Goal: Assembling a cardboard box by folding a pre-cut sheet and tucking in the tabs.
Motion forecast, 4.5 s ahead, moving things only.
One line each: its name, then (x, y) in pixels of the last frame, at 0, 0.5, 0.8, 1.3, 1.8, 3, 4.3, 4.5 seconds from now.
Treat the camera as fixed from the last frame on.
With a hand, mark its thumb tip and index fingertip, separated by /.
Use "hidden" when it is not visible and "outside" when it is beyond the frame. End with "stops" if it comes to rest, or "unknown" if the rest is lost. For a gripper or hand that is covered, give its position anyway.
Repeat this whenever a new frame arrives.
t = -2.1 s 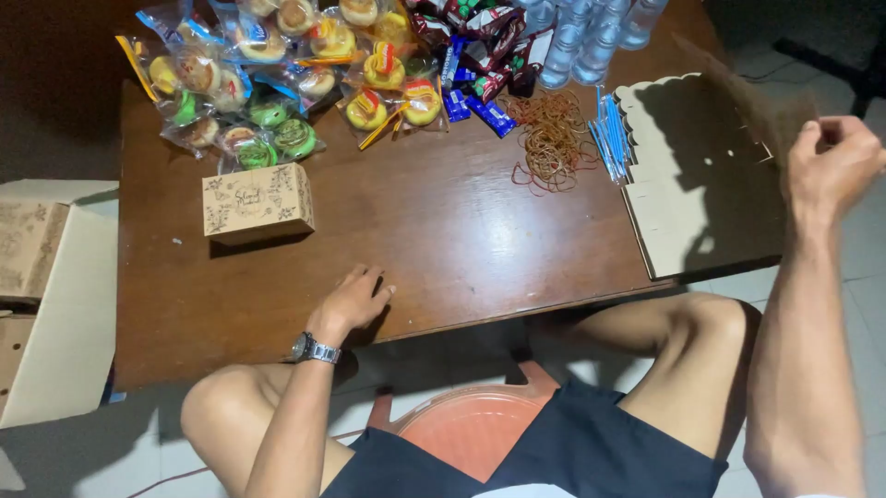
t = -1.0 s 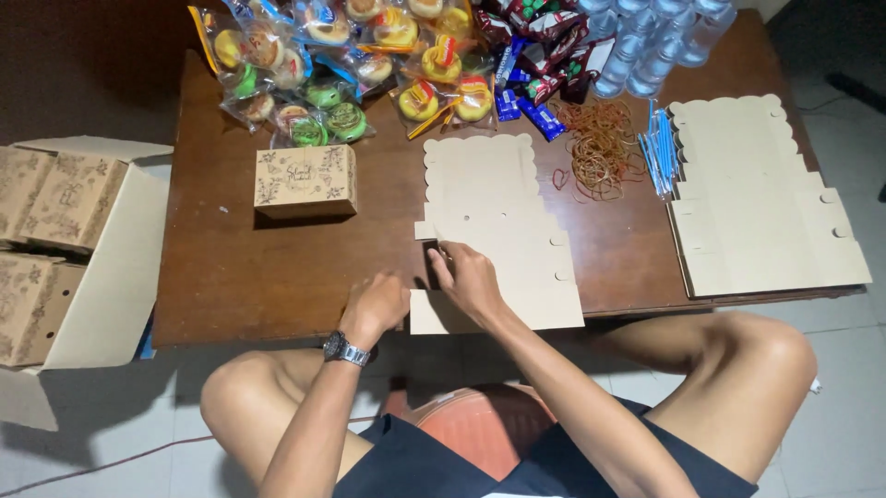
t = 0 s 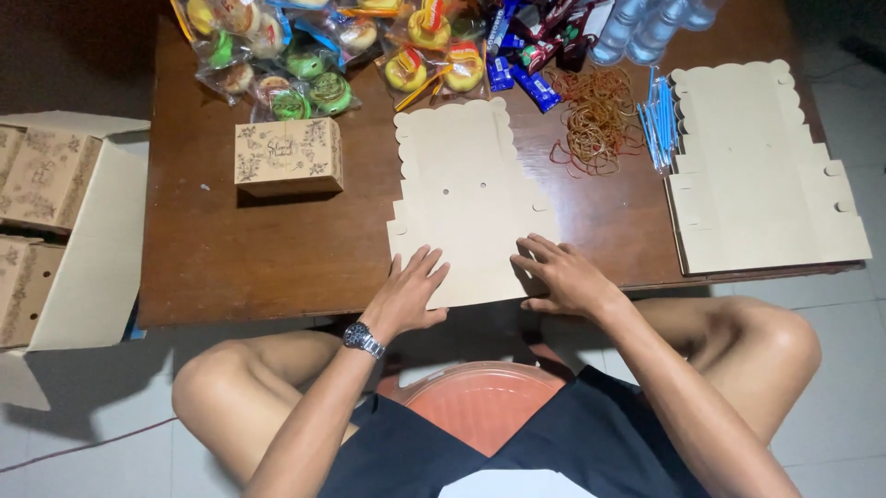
left hand: (446, 314)/(449, 268) (429, 275)/(422, 281) (411, 257)/(401, 256) (413, 256)/(399, 250) (425, 265)/(445, 254) (462, 270)/(443, 251) (428, 275)/(432, 250) (433, 279)/(431, 251)
right hand: (523, 307)/(512, 259) (545, 260)/(535, 252) (549, 242)/(566, 239) (547, 241)/(558, 211) (540, 245)/(525, 237) (507, 265)/(527, 235) (541, 256)/(536, 235) (542, 255)/(533, 237)

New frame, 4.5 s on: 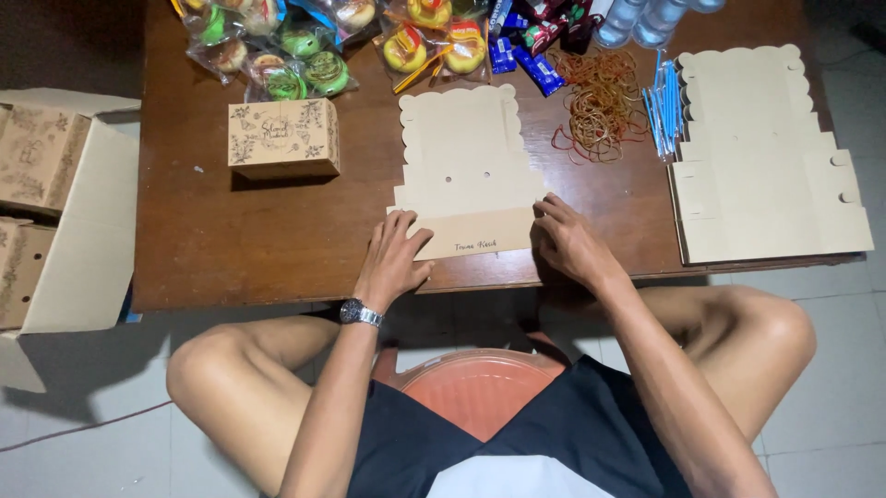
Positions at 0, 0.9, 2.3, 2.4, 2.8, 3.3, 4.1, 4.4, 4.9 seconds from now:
left hand: (430, 266)/(428, 238) (426, 251)/(425, 220) (402, 218)/(393, 212) (403, 218)/(393, 213) (403, 221)/(401, 197) (464, 232)/(443, 221) (469, 232)/(445, 220) (455, 234)/(442, 218) (437, 236)/(439, 216)
right hand: (542, 243)/(532, 225) (535, 241)/(528, 215) (543, 202)/(562, 172) (543, 203)/(560, 174) (539, 204)/(541, 184) (490, 226)/(519, 219) (488, 234)/(520, 208) (502, 232)/(521, 206) (519, 226)/(520, 203)

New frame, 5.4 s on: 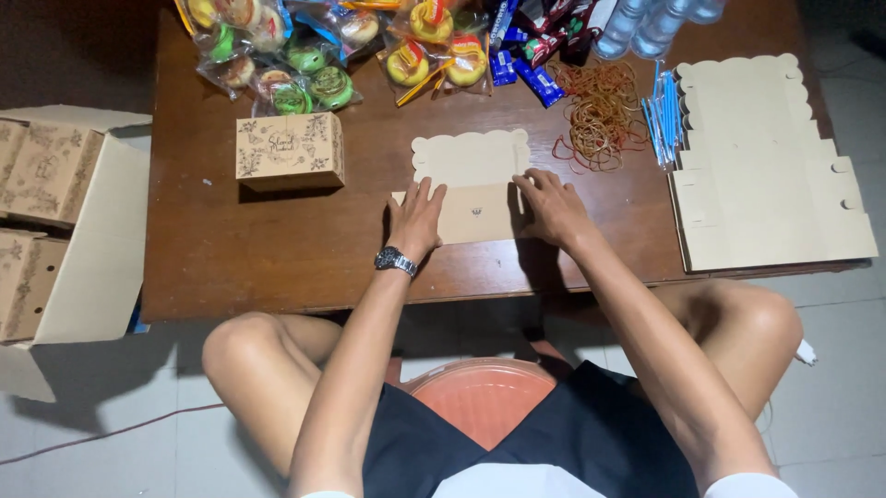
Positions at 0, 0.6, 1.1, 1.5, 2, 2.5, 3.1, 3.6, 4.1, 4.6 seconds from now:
pre-cut cardboard box sheet: (473, 191) (474, 197) (473, 225) (473, 221) stops
left hand: (439, 248)/(442, 190) (431, 239)/(438, 201) (462, 308)/(451, 277) (455, 260)/(453, 250) (445, 194)/(440, 146) (446, 198)/(435, 127) (446, 195)/(439, 152) stops
right hand: (526, 236)/(513, 178) (531, 236)/(522, 195) (511, 302)/(517, 270) (515, 255)/(513, 249) (496, 170)/(475, 138) (494, 182)/(469, 114) (492, 184)/(478, 144) (467, 181)/(469, 148) (465, 180)/(458, 146) (489, 171)/(497, 138)

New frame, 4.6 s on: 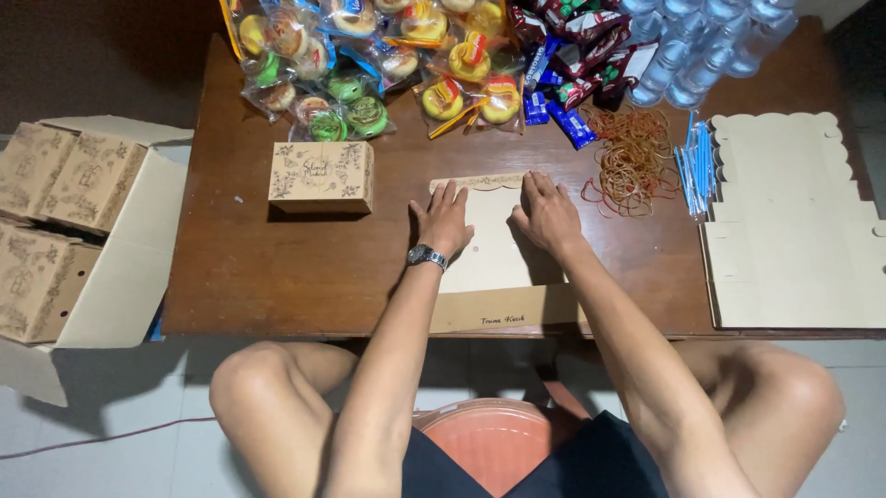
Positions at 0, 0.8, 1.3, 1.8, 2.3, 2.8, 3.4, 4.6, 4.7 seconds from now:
pre-cut cardboard box sheet: (494, 252) (494, 253) (493, 252) (493, 252) (495, 252) (495, 233) stops
left hand: (471, 228)/(465, 191) (488, 211)/(489, 176) (449, 215)/(448, 178) (456, 229)/(448, 191) (513, 346)/(529, 313) (492, 308)/(507, 299) (518, 327)/(511, 308) (528, 332)/(527, 302) (528, 327)/(527, 301)
right hand: (516, 208)/(526, 176) (511, 213)/(514, 178) (513, 211)/(516, 177) (515, 211)/(518, 176) (546, 204)/(560, 179) (585, 267)/(600, 252) (584, 297)/(585, 292) (536, 311)/(540, 288) (537, 311)/(536, 289)

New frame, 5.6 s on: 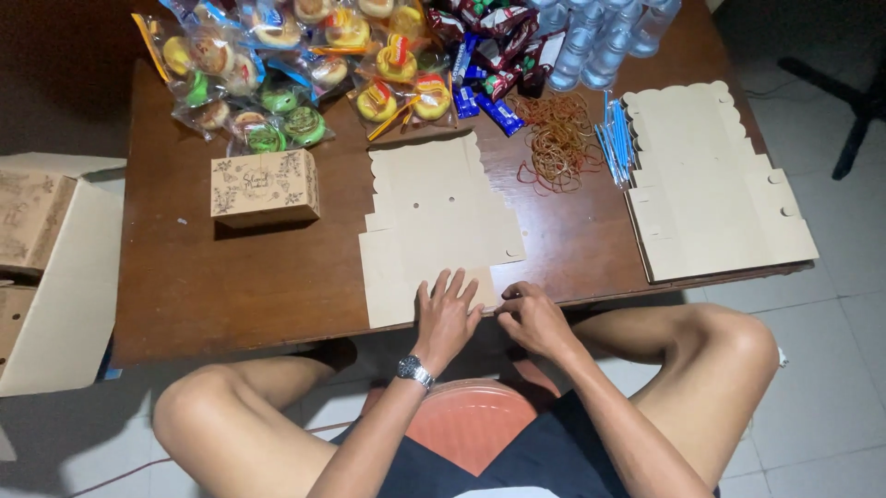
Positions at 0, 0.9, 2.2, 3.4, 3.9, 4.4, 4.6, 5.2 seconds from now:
left hand: (483, 306)/(477, 284) (485, 310)/(478, 282) (487, 311)/(475, 276) (481, 310)/(469, 272) (478, 311)/(469, 272) (473, 315)/(463, 275) (462, 315)/(456, 278) (417, 325)/(375, 301)
right hand: (503, 315)/(498, 314) (505, 255)/(509, 252) (484, 249)/(485, 222) (493, 298)/(492, 268) (491, 297)/(493, 294) (460, 271)/(459, 245) (461, 272)/(461, 245) (462, 274)/(453, 245)

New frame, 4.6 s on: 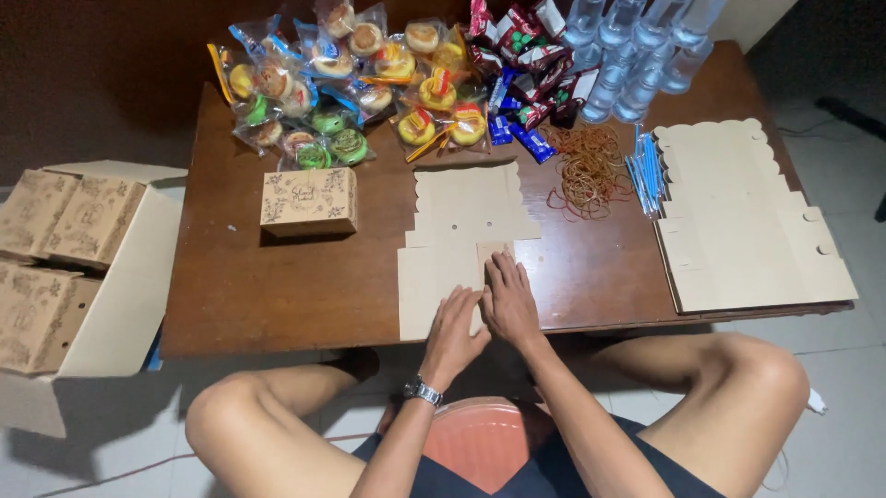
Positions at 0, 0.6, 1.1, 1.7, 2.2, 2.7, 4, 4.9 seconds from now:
left hand: (485, 329)/(481, 293) (440, 336)/(402, 310) (462, 343)/(457, 323) (460, 333)/(446, 306) (465, 342)/(449, 312) (471, 372)/(451, 337) (451, 312)/(422, 270) (464, 312)/(454, 286)
right hand: (485, 287)/(486, 261) (486, 290)/(479, 262) (466, 292)/(479, 263) (461, 302)/(478, 263) (459, 302)/(479, 263) (459, 303)/(479, 264) (460, 300)/(479, 264) (462, 300)/(465, 267)

